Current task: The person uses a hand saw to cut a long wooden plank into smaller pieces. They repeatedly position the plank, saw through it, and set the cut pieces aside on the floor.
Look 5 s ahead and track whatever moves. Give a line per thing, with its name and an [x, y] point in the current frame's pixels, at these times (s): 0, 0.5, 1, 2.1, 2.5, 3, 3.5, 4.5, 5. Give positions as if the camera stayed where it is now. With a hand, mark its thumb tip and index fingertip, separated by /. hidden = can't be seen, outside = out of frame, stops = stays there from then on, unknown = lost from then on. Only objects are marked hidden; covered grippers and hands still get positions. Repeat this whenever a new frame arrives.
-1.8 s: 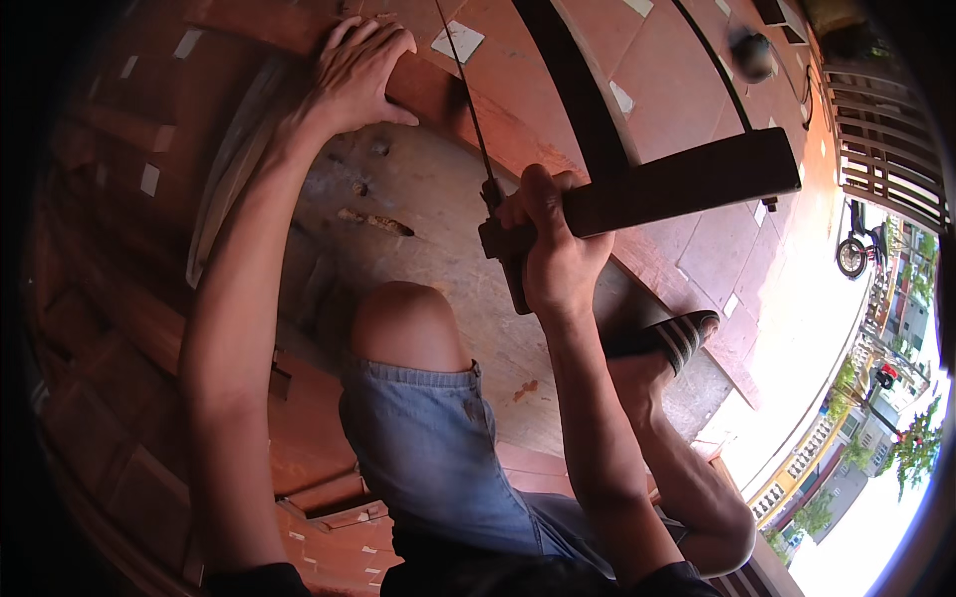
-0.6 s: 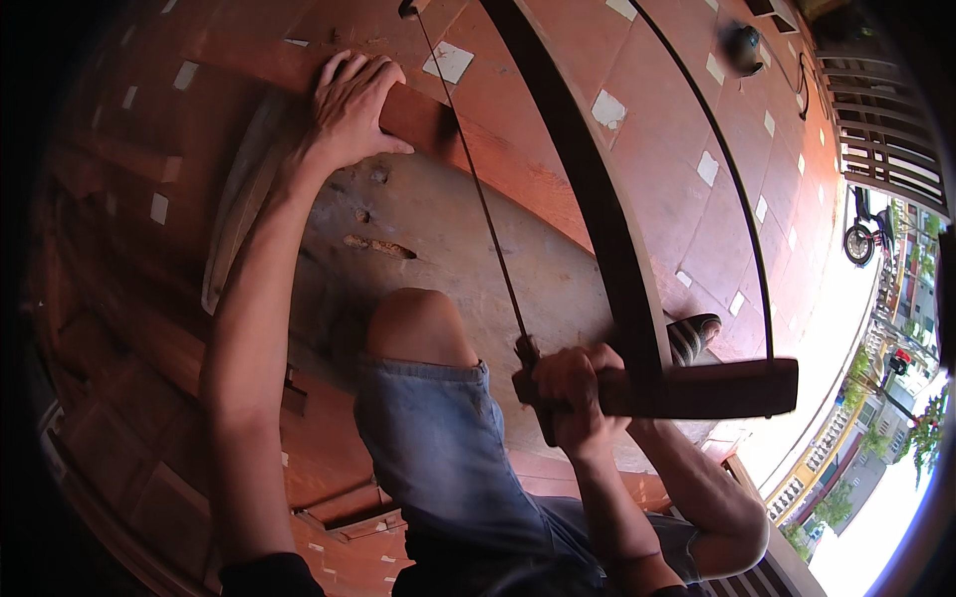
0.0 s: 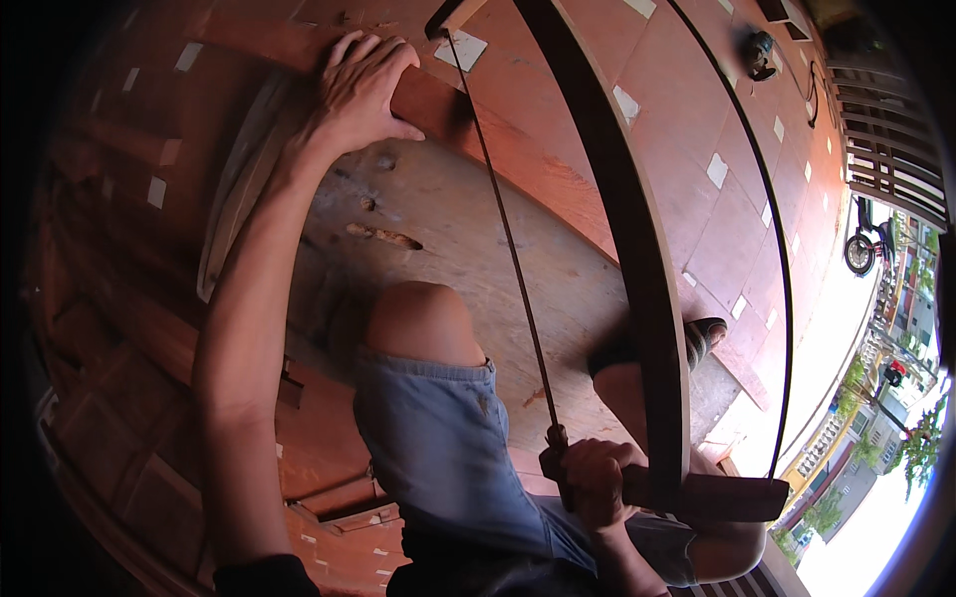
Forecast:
wooden frame saw: [615, 172] [608, 163] [587, 119] [762, 209] [684, 111] stops
long reddish wooden plank: [485, 137] [485, 137] [488, 136] [606, 224] [606, 224] [728, 341] [726, 327] hidden hidden
left hand: [407, 121]/[408, 62] [406, 119]/[407, 60] [410, 123]/[409, 63] [613, 351]/[637, 305] [598, 307]/[627, 262] [621, 295]/[655, 252] [649, 290]/[667, 244] unknown
right hand: [608, 461]/[597, 480] [604, 434]/[598, 454] [551, 246]/[558, 284] [790, 306]/[788, 312] [677, 197]/[678, 194] [730, 338]/[735, 361] [728, 309]/[711, 343] [733, 225]/[788, 206] [735, 340]/[763, 333]

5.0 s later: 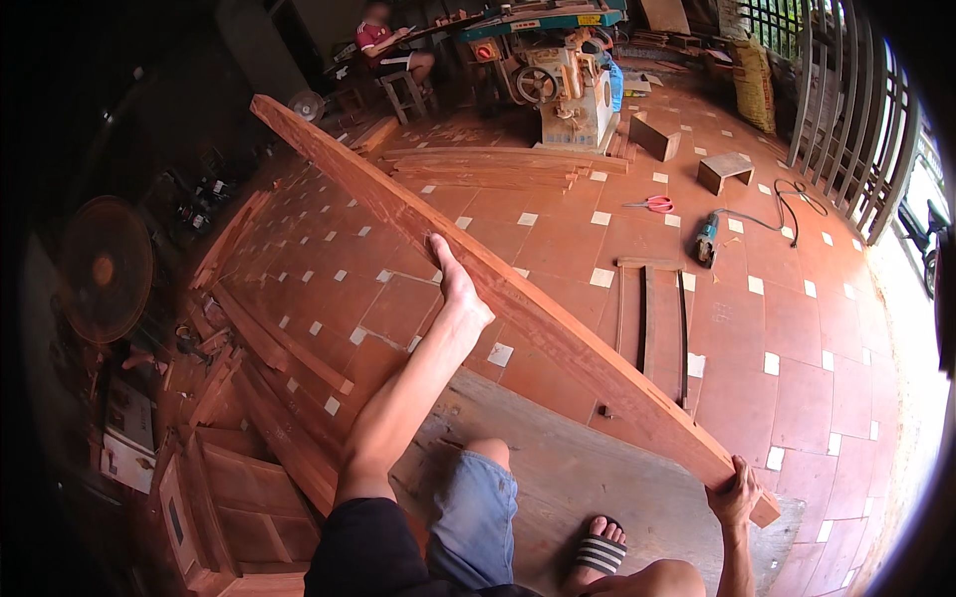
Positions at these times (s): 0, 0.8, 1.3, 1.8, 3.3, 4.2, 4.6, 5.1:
long reddish wooden plank: [485, 273] [486, 395] [460, 386] [438, 373] [472, 377] [514, 398] [505, 413] [503, 411]
left hand: [429, 234]/[470, 251] [477, 390]/[509, 399] [452, 384]/[466, 396] [471, 390]/[456, 398] [539, 414]/[496, 420] [547, 411]/[507, 421] [545, 417]/[501, 427] [543, 416]/[501, 426]
right hand: [716, 478]/[736, 458] [721, 536]/[737, 510] [683, 516]/[698, 491] [536, 450]/[559, 431] [628, 487]/[637, 454] [643, 483]/[653, 456] [668, 421]/[664, 403] [676, 418]/[672, 406]

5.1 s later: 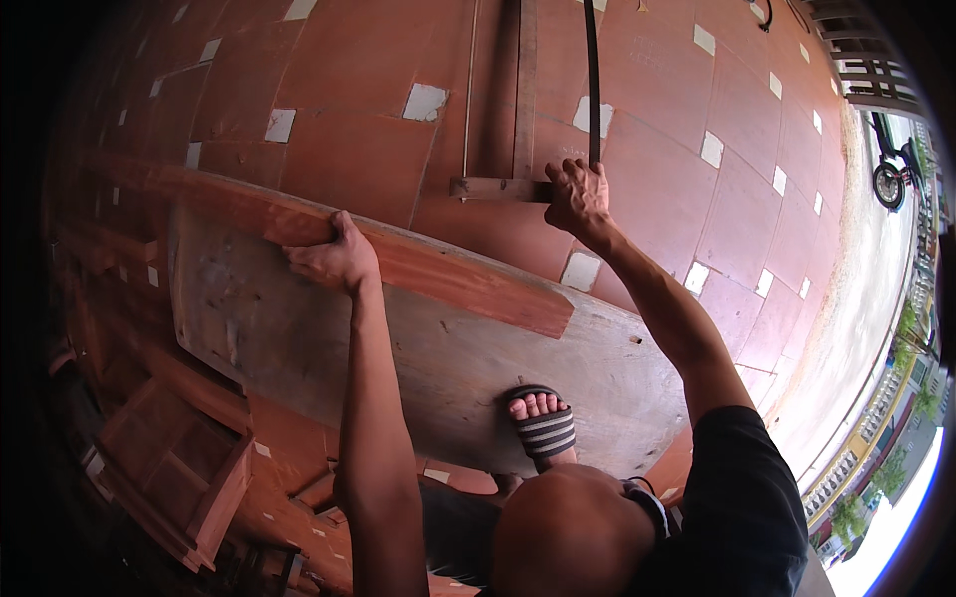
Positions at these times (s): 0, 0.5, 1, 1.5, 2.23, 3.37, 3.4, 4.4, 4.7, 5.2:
wooden frame saw: [526, 75] [691, 171] [777, 230] [765, 291] [722, 288] [801, 325] [805, 331] [615, 393] [609, 402] [610, 393]
long reddish wooden plank: [284, 219] [261, 201] [264, 191] [267, 193] [276, 205] [306, 254] stops
left hand: [338, 213]/[284, 247] [349, 188]/[285, 229] [358, 181]/[296, 214] [357, 179]/[298, 212] [327, 183]/[274, 218] [483, 303]/[475, 253] [481, 303]/[477, 256] [488, 293]/[483, 255] stops
right hand: [560, 194]/[553, 173] [714, 314]/[724, 314] [778, 311]/[780, 333] [780, 360]/[782, 390] [732, 384]/[731, 389] [805, 433]/[802, 449] [806, 442]/[801, 463] [607, 450]/[614, 460] stops

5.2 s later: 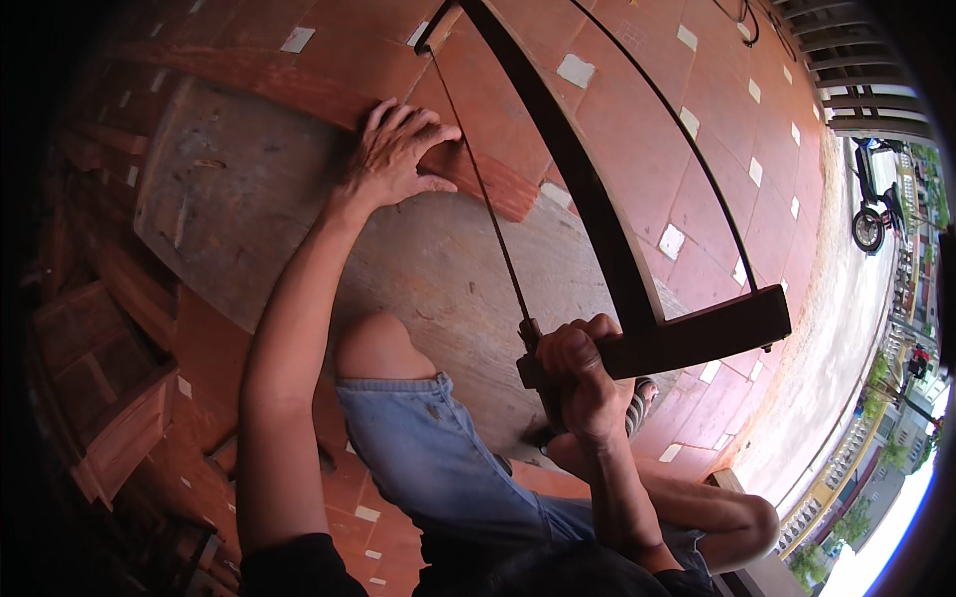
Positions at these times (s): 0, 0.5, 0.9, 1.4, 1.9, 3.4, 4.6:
wooden frame saw: [583, 167] [583, 181] [582, 183] [585, 184] [598, 205] [610, 219] [589, 192]
long reddish wooden plank: [291, 90] [291, 89] [293, 90] [296, 90] [300, 88] [314, 88] [305, 91]
left hand: [451, 184]/[452, 134] [450, 183]/[451, 133] [450, 183]/[450, 132] [450, 182]/[451, 133] [453, 182]/[452, 132] [401, 94]/[310, 112] [399, 95]/[307, 116]
right hand: [574, 329]/[585, 360] [580, 359]/[583, 380] [579, 367]/[586, 387] [580, 377]/[587, 398] [595, 418]/[599, 439] [610, 453]/[611, 473] [591, 392]/[595, 416]

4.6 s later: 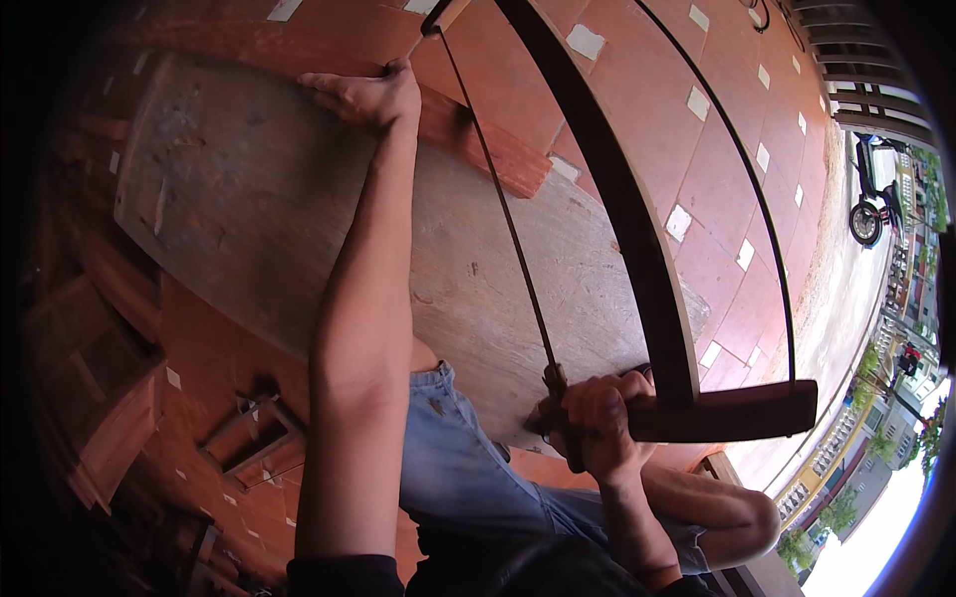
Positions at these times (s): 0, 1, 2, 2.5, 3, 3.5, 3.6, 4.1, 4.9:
wooden frame saw: [615, 172] [590, 107] [636, 217] [603, 164] [580, 108] [597, 161] [582, 113] [635, 215] [616, 4]
right hand: [612, 392]/[612, 416] [547, 201]/[553, 234] [626, 485]/[621, 498] [582, 329]/[589, 355] [547, 220]/[552, 254] [577, 336]/[587, 369] [541, 218]/[549, 251] [625, 500]/[621, 507] [702, 107]/[692, 162]

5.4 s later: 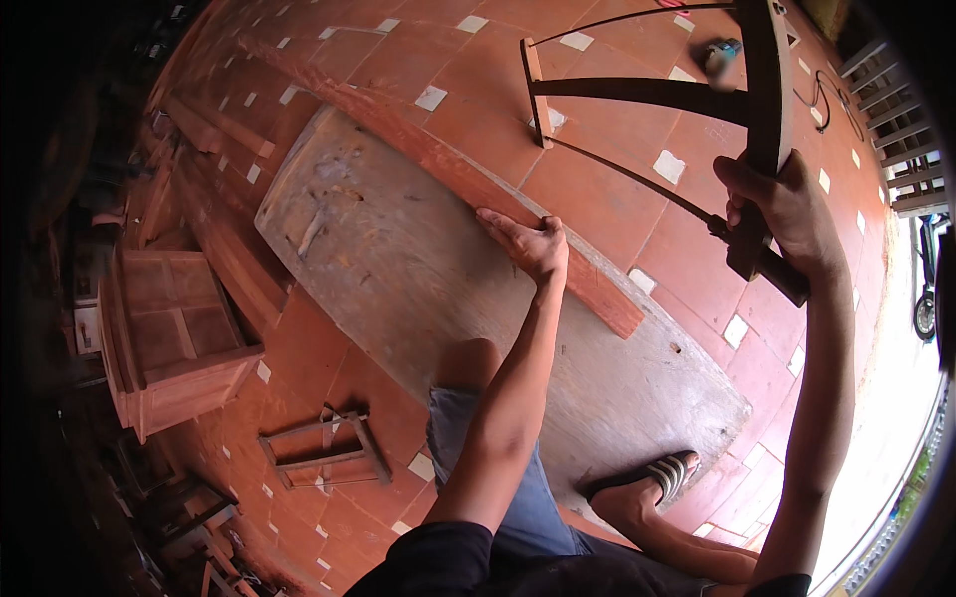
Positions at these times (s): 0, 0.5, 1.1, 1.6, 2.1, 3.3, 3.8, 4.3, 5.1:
wooden frame saw: [650, 94] [631, 92] [646, 78] [753, 219] [765, 309] [771, 307] [771, 307] [771, 307] [771, 315]
long reddish wooden plank: [433, 155] [497, 193] [489, 178] [510, 192] [522, 202] [485, 189] [500, 196] [495, 199] [501, 204]
left hand: [544, 220]/[477, 211] [639, 287]/[583, 274] [655, 373]/[664, 325] [659, 370]/[669, 323] [658, 373]/[669, 326] [486, 233]/[520, 208] [488, 231]/[522, 205] [486, 228]/[534, 191] [484, 227]/[539, 173]
right hand: [719, 164]/[737, 195] [716, 173]/[730, 193] [759, 136]/[768, 145] [801, 297]/[802, 288] [756, 420]/[759, 407] [669, 373]/[683, 353] [673, 366]/[688, 342] [730, 366]/[740, 353] [769, 417]/[775, 405]

